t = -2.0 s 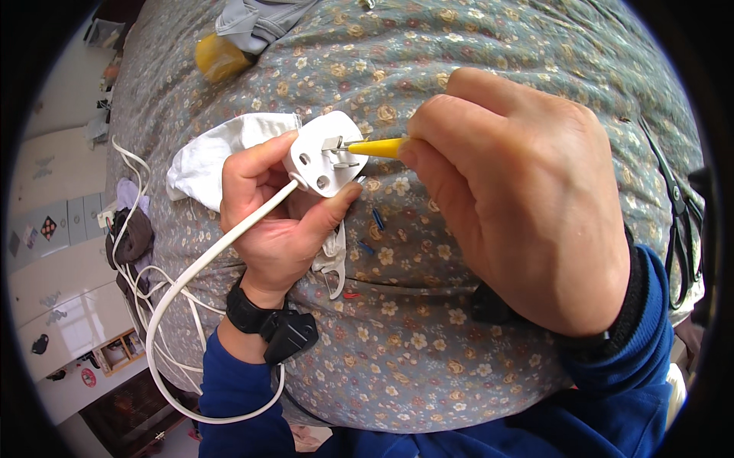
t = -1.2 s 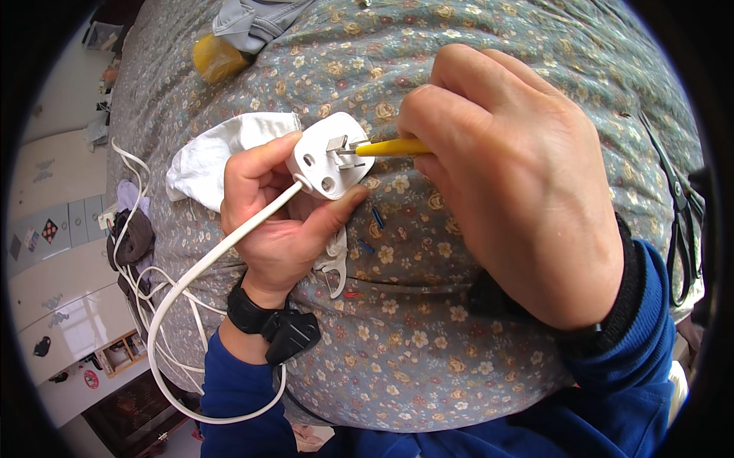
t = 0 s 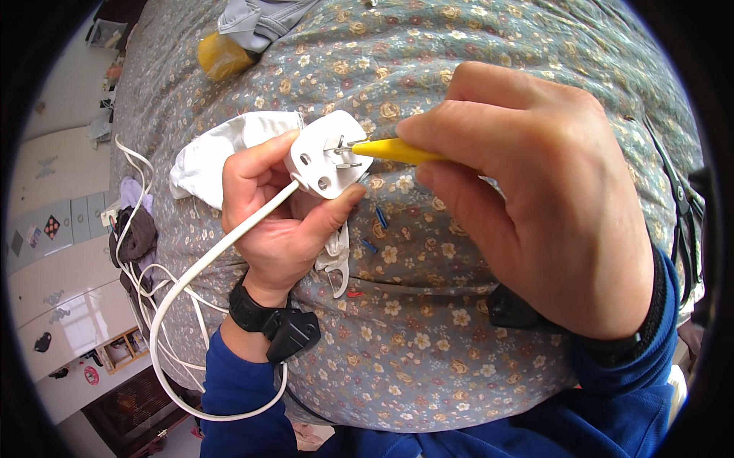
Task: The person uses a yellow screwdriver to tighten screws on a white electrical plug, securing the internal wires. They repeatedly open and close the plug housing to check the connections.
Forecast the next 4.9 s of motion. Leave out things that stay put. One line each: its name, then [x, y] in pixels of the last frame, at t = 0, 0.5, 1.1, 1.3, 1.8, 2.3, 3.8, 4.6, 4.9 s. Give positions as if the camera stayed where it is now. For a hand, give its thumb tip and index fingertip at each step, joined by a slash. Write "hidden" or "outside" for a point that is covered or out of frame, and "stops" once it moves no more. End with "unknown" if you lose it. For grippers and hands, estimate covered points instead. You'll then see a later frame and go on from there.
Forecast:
yellow screwdriver: [407, 151] [429, 152] [407, 154] [393, 151] [395, 151] [389, 147] [441, 130] [442, 135] [440, 144]
left hand: [363, 196]/[291, 136] [367, 197]/[295, 136] [369, 200]/[300, 138] [371, 199]/[303, 137] [371, 199]/[300, 136] [372, 199]/[303, 136] [364, 190]/[292, 131] [368, 191]/[300, 136] [373, 194]/[307, 136]
right hand: [445, 169]/[432, 137] [442, 167]/[458, 140] [445, 169]/[448, 149] [449, 165]/[451, 143] [440, 160]/[444, 135] [440, 150]/[453, 139] [444, 154]/[417, 106] [451, 154]/[429, 110] [452, 153]/[445, 123]

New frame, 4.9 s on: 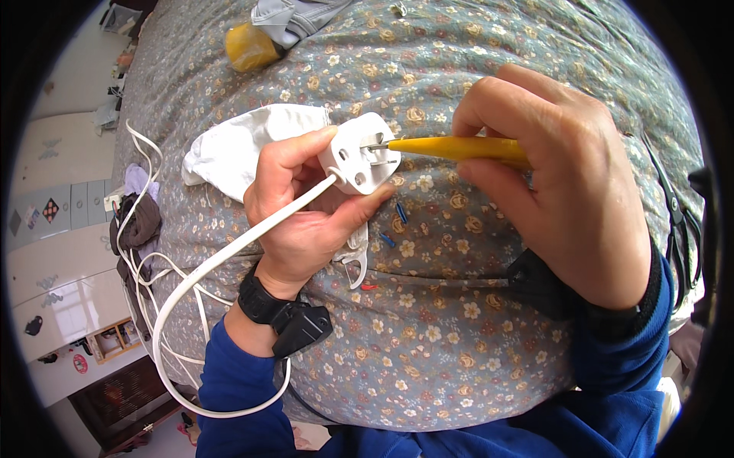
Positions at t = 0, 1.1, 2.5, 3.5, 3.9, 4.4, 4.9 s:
white electrical plug with cord: [365, 153] [340, 129] [360, 197] [365, 194] [365, 201] [358, 206] [357, 208]
yellow screwdriver: [461, 148] [465, 83] [522, 112] stops
white plug cover: hidden hidden [318, 209] [299, 163] stops
left hand: [390, 192]/[334, 131] [372, 169]/[312, 112] [316, 253]/[314, 103] [306, 245]/[290, 195] [336, 261]/[343, 188] [330, 260]/[324, 208] [329, 254]/[338, 213]
right hand: [470, 157]/[467, 129] [458, 100]/[464, 77] [384, 155]/[318, 163] [401, 164]/[319, 137] [391, 176]/[318, 147] [389, 189]/[311, 157] [375, 191]/[315, 164]

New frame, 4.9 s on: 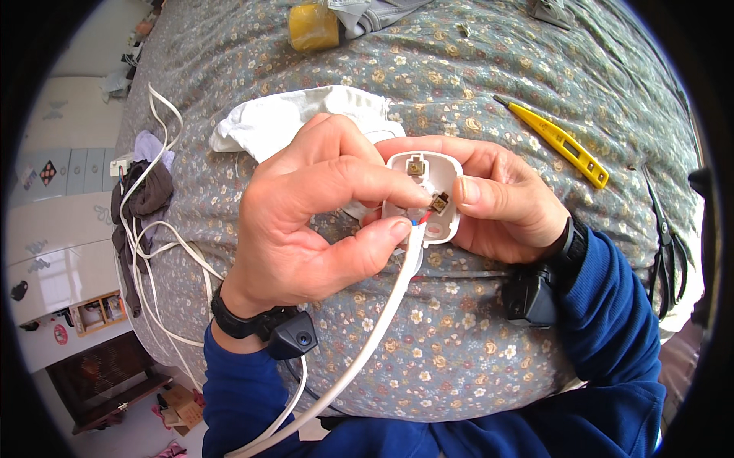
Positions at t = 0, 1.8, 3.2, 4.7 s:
left hand: [390, 237]/[408, 199] [373, 214]/[380, 193] [376, 226]/[368, 213] [362, 208]/[359, 196]
right hand: [465, 184]/[375, 152] [463, 188]/[380, 151] [458, 194]/[383, 149] [461, 200]/[387, 145]

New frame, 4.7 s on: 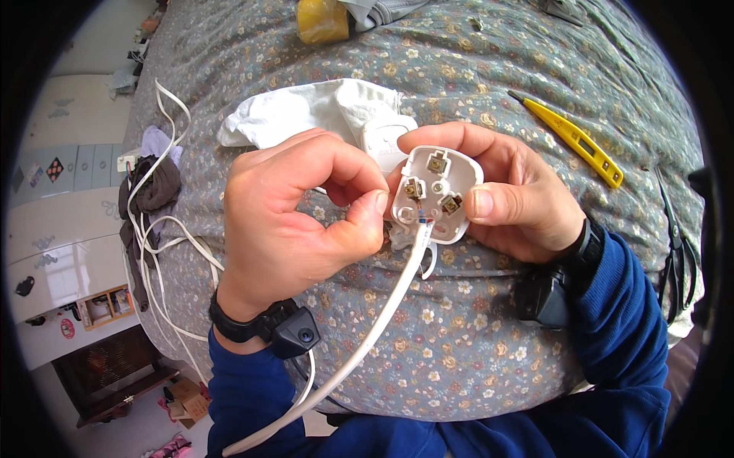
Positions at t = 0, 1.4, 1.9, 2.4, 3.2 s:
white electrical plug with cord: [437, 194] [447, 190] [465, 196] [466, 192] [462, 190]
left hand: [374, 204]/[370, 192] [373, 227]/[392, 196] [417, 260]/[417, 210] [413, 243]/[418, 212] [421, 237]/[433, 211]
right hand: [477, 198]/[399, 139] [488, 200]/[405, 136] [505, 216]/[415, 127] [503, 221]/[426, 123] [496, 218]/[423, 119]

